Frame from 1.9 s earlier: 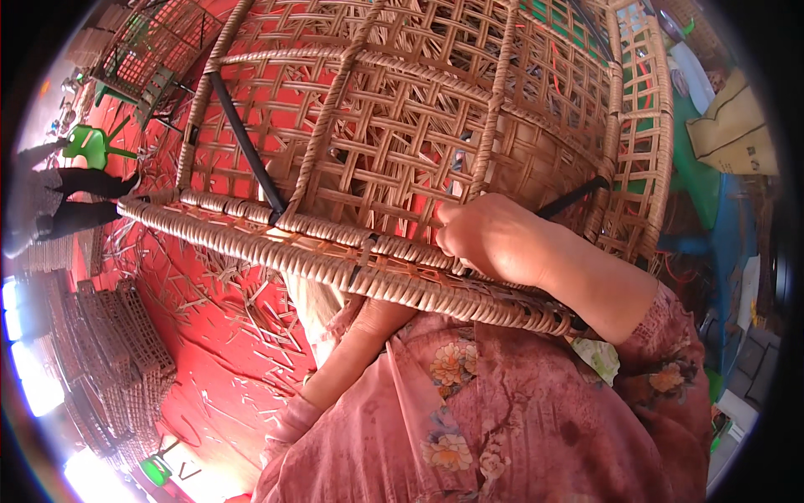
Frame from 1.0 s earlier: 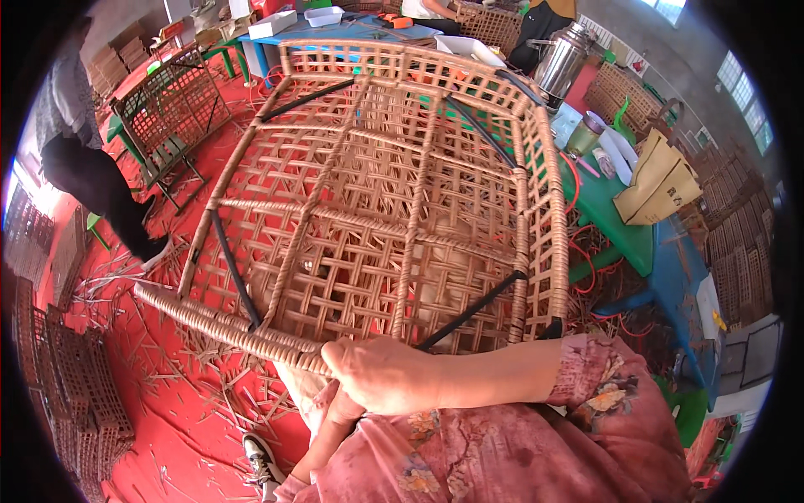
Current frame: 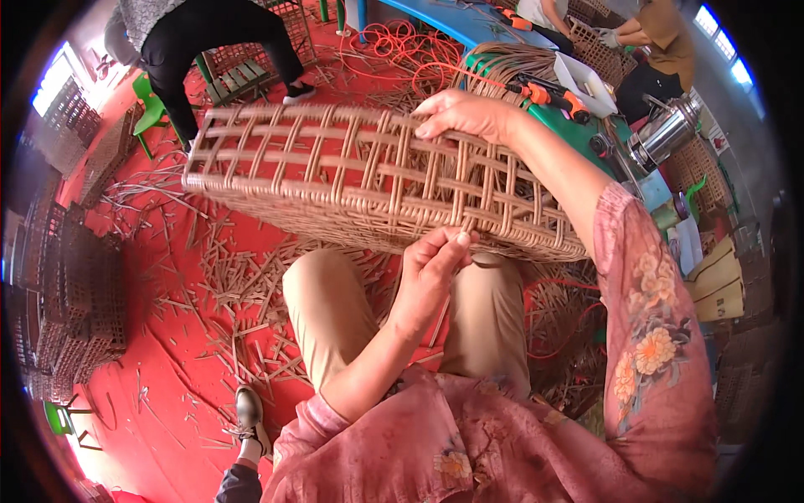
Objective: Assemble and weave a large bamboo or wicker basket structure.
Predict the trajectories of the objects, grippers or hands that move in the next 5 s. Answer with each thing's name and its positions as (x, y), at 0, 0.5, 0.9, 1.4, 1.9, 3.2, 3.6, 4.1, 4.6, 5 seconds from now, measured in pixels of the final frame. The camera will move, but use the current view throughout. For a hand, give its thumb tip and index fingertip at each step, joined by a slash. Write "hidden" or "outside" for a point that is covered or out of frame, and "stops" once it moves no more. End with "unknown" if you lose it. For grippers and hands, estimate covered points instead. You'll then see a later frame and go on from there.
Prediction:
large woven wicker basket frame: (383, 182) (425, 164) (427, 185) (415, 193) (395, 185) (346, 181) stops
gray pneumatic staple gun: (616, 153) (616, 153) (615, 159) (626, 145) (692, 211) (530, 253) (526, 269) (528, 260) (523, 247) (521, 239)
left hand: (464, 238)/(472, 246) (437, 225)/(439, 238) (425, 247)/(425, 248) (427, 255)/(432, 256) (448, 252)/(449, 267) (458, 256)/(460, 270) stops
right hand: (421, 131)/(407, 128) (489, 87)/(481, 84) (614, 178)/(622, 174) (626, 169)/(632, 172) (694, 242)/(694, 230) (542, 299)/(550, 281) (551, 321)/(562, 301) (549, 309)/(558, 284) (547, 300)/(553, 258) (542, 297)/(552, 261)

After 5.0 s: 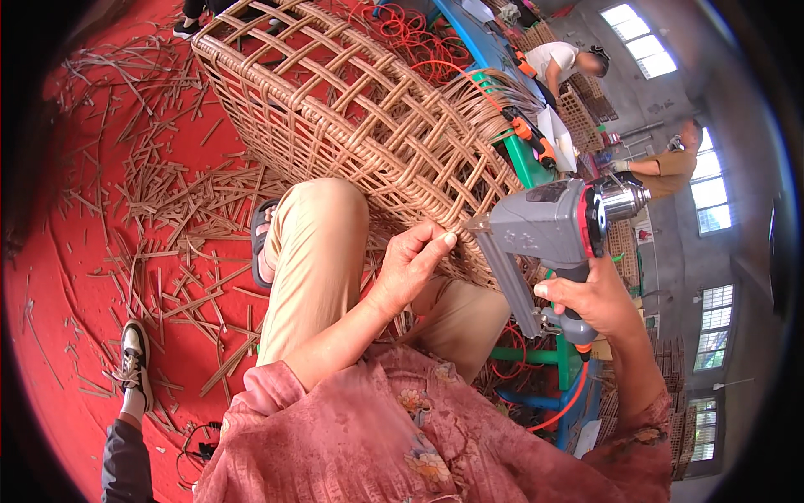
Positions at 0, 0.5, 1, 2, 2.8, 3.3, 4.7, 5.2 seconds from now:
large woven wicker basket frame: (356, 130) (354, 132) (383, 145) (406, 196) (395, 157) stops
gray pneumatic staple gun: (546, 243) (541, 238) (637, 238) (574, 214) (570, 223) stops
pink-handled snips: (581, 284) (581, 284) (581, 284) (581, 284) (600, 297) (497, 318) (467, 252) (474, 255)
short wicker strip end: hidden hidden hidden hidden hidden (418, 275) (419, 313) (398, 304)
left hand: (450, 239)/(445, 253) (447, 241)/(443, 254) (440, 238)/(433, 255) (402, 224)/(400, 238) (409, 251)/(397, 235) (435, 301)/(438, 276) (437, 262)/(449, 272) (406, 261)/(417, 261)
right hand: (540, 289)/(545, 266) (538, 286)/(539, 261) (601, 279)/(596, 259) (552, 216)/(557, 212) (603, 314)/(600, 309) (518, 382)/(464, 311) (463, 278)/(500, 234) (473, 274)/(496, 251)

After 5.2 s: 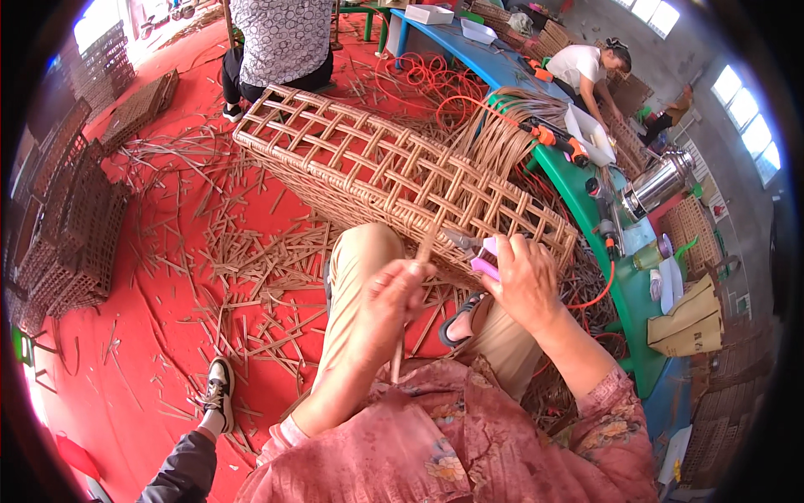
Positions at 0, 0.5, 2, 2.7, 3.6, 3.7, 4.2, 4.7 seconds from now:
large woven wicker basket frame: (402, 182) (411, 195) (428, 193) (413, 191) (283, 179) (252, 182) (187, 198) (167, 210)
pink-handled snips: (481, 254) (579, 283) (642, 306) (642, 306) hidden hidden hidden hidden
left hand: (409, 265)/(423, 265) (430, 249)/(444, 217) (461, 263)/(484, 243) (390, 210)/(402, 179) (229, 224)/(204, 200) (241, 243)/(203, 209) (145, 252)/(123, 238) (112, 270)/(96, 269)
right hand: (490, 274)/(503, 247) (561, 289)/(588, 265) (623, 269)/(632, 269) (573, 230)/(576, 218) (344, 67)/(356, 81) (246, 80)/(263, 90) (115, 187)/(129, 148) (276, 105)/(296, 100)

